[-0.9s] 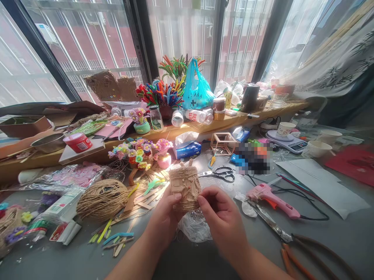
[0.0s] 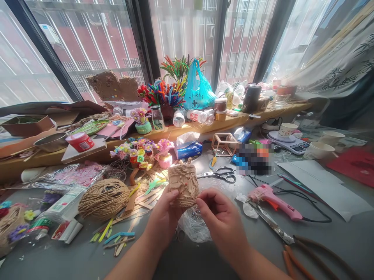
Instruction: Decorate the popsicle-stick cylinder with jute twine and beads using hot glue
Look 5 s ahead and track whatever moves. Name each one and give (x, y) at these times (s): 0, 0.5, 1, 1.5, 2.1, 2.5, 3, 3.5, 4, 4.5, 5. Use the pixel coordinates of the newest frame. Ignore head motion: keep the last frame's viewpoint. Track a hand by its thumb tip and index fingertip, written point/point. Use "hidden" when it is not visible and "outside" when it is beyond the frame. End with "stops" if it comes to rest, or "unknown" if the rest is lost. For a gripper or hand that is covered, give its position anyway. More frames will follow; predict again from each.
left hand: (178, 189)/(185, 182) (187, 197)/(183, 176) (196, 200)/(177, 172) (197, 202)/(177, 172) (194, 198)/(177, 175) (192, 199)/(177, 176) (185, 196)/(181, 179) (188, 198)/(179, 178) (190, 198)/(180, 179) (186, 197)/(180, 180) (193, 200)/(181, 177)
right hand: (197, 199)/(197, 202) (197, 199)/(197, 202) (198, 199)/(196, 203) (198, 199)/(196, 202) (196, 204)/(191, 205) (197, 205)/(193, 206) (200, 206)/(197, 205) (194, 211)/(185, 202) (194, 211)/(185, 202) (200, 208)/(192, 199) (197, 204)/(193, 203)

